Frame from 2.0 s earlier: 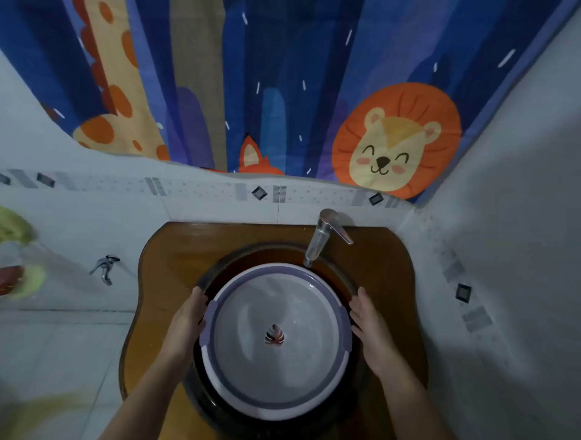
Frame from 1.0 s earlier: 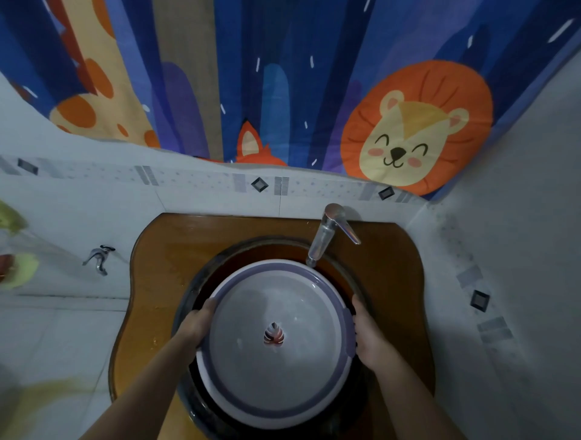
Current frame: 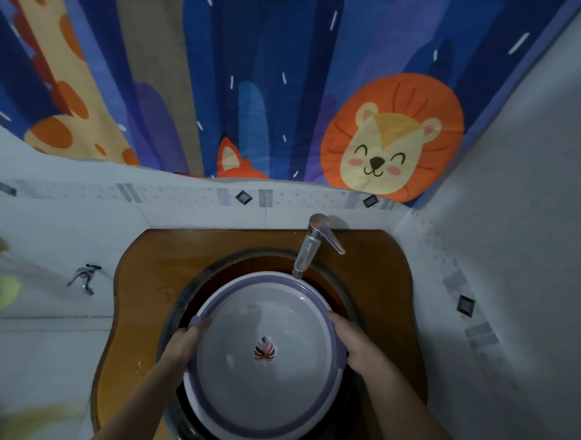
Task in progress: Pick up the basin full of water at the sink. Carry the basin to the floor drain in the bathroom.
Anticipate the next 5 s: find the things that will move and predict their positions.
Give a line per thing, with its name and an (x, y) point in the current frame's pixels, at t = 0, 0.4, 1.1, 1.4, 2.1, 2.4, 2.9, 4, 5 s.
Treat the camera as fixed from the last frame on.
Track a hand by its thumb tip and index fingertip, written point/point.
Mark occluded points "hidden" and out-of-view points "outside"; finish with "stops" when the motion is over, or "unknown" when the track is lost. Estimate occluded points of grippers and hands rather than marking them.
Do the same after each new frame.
white plastic basin with purple rim: (264, 357) (264, 354) (269, 360) (267, 368) (250, 375) (238, 382) (199, 420) outside outside
left hand: (212, 318)/(211, 338) (210, 319)/(214, 336) (192, 330)/(197, 352) (179, 341)/(192, 355) (138, 351)/(156, 358) (104, 363)/(123, 376) outside unknown
right hand: (324, 310)/(322, 323) (322, 319)/(327, 330) (337, 316)/(333, 327) (334, 317)/(329, 329) (320, 302)/(309, 308) (308, 289)/(297, 292) (260, 286)/(248, 297) outside outside

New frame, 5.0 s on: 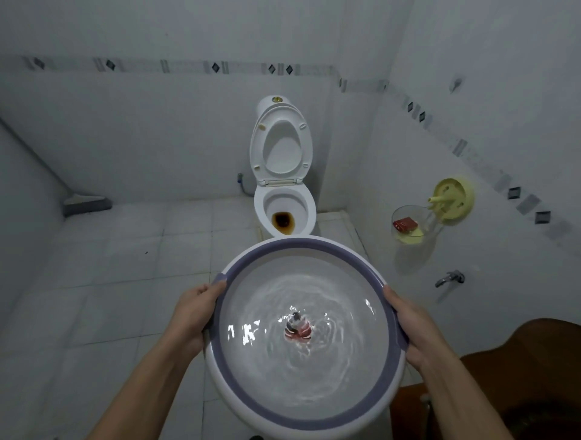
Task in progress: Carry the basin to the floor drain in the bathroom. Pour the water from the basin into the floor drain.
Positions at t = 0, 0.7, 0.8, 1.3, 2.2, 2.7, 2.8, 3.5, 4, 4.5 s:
white plastic basin with purple rim: (305, 337) (315, 333) (316, 335) (313, 349) (299, 366) (298, 372) (297, 374) (296, 381) (296, 388) (295, 394)
left hand: (227, 281)/(229, 296) (240, 287)/(245, 297) (242, 291)/(246, 299) (248, 304)/(254, 315) (252, 330)/(254, 343) (259, 338)/(263, 347) (260, 340)/(265, 347) (266, 352)/(268, 359) (270, 358)/(272, 367) (272, 359)/(272, 368)
right hand: (382, 287)/(367, 294) (384, 290)/(371, 298) (384, 293)/(372, 301) (374, 314)/(364, 321) (345, 344)/(338, 351) (337, 354)/(334, 360) (337, 355)/(332, 361) (331, 372)/(325, 377) (335, 390)/(329, 393) (332, 397)/(327, 402)

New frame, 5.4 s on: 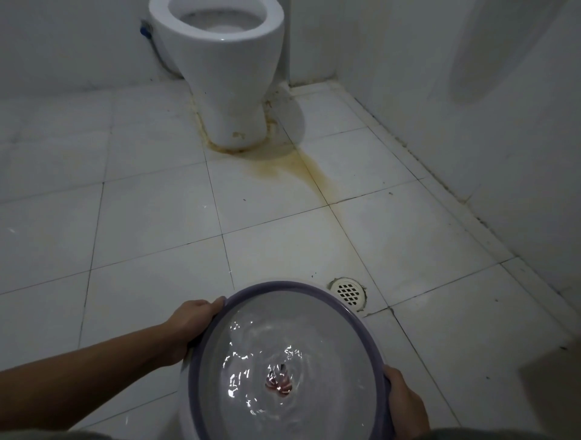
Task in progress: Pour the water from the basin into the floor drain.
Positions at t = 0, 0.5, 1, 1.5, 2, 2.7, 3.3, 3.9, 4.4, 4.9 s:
white plastic basin with purple rim: (285, 375) (286, 374) (286, 374) (286, 372) (286, 372) (286, 370) (285, 373) (291, 383) (296, 385) (302, 387)
left hand: (226, 296)/(225, 318) (227, 293)/(227, 315) (228, 289)/(227, 310) (229, 288)/(228, 311) (231, 286)/(228, 309) (232, 285)/(228, 308) (230, 287)/(227, 309) (232, 293)/(226, 315) (236, 295)/(229, 318) (241, 297)/(232, 319)
right hand: (383, 363)/(372, 382) (382, 363)/(370, 381) (381, 363)/(369, 383) (382, 363)/(374, 385) (378, 364)/(367, 385) (376, 366)/(366, 389) (378, 363)/(367, 378) (384, 359)/(371, 369) (390, 364)/(374, 371) (397, 369)/(381, 374)

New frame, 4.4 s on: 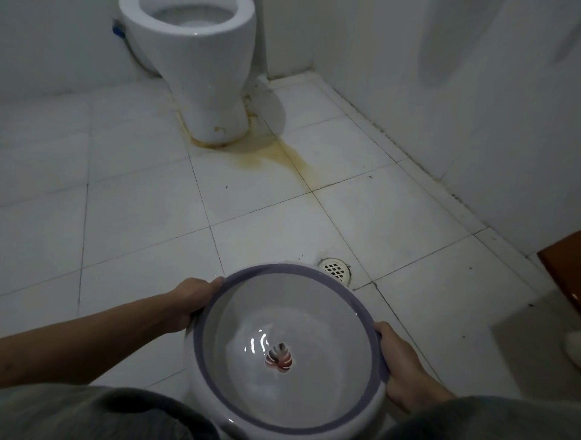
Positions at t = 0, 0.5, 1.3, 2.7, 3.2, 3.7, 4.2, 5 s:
white plastic basin with purple rim: (286, 355) (291, 355) (302, 357) (321, 357) (325, 356) (323, 356) (326, 356) (329, 356)
left hand: (225, 278)/(220, 301) (229, 278)/(223, 301) (233, 278)/(227, 300) (245, 288)/(241, 307) (249, 286)/(244, 303) stops
right hand: (371, 328)/(358, 336) (377, 332)/(363, 339) (390, 328)/(377, 334) (404, 330)/(396, 337) (407, 330)/(396, 334) (404, 329)/(394, 333) (405, 322)/(396, 327) (407, 318)/(396, 322)

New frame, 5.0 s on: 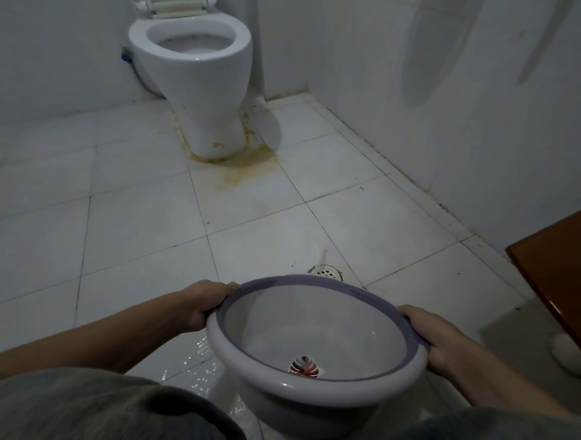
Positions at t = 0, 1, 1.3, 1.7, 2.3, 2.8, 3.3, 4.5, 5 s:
white plastic basin with purple rim: (317, 354) (316, 345) (316, 346) (313, 346) (310, 342) (311, 342) (311, 340) (315, 331) (305, 316)
left hand: (238, 287)/(236, 302) (236, 278)/(238, 288) (235, 279)/(237, 288) (227, 284)/(237, 289) (228, 279)/(239, 287) (224, 281)/(234, 288) (222, 276)/(231, 284) (232, 272)/(237, 282) (226, 253)/(229, 261)
right hand: (392, 316)/(381, 320) (391, 306)/(382, 312) (389, 309)/(380, 315) (387, 310)/(377, 315) (395, 309)/(384, 311) (392, 308)/(383, 309) (391, 304)/(386, 309) (400, 287)/(404, 297) (394, 295)/(403, 303)

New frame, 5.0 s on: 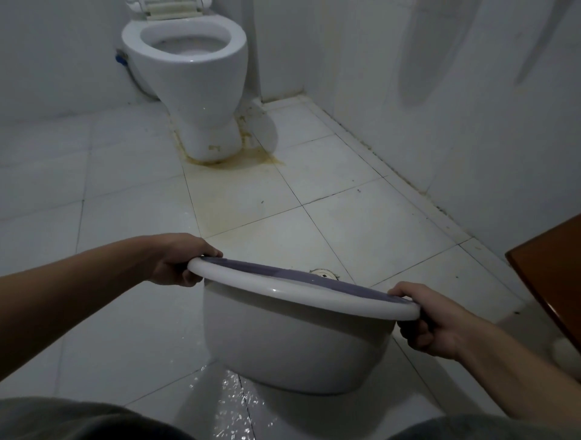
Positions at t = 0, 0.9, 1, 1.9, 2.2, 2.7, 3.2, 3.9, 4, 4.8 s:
white plastic basin with purple rim: (300, 324) (280, 306) (277, 302) (263, 289) (260, 282) (263, 276) (262, 269) (258, 254) stops
left hand: (219, 258)/(223, 266) (224, 231)/(225, 228) (225, 228)/(224, 226) (236, 213)/(236, 211) (244, 208)/(243, 201) (255, 201)/(254, 190) (258, 198)/(246, 178) (268, 190)/(252, 163) (270, 188)/(254, 160) (286, 181)/(265, 154)
right hand: (391, 301)/(401, 309) (364, 321)/(369, 327) (361, 324)/(363, 329) (335, 325)/(334, 340) (327, 334)/(324, 342) (324, 331)/(320, 335) (320, 325)/(312, 326) (308, 320)/(295, 307) (308, 318)/(294, 304) (303, 318)/(288, 298)

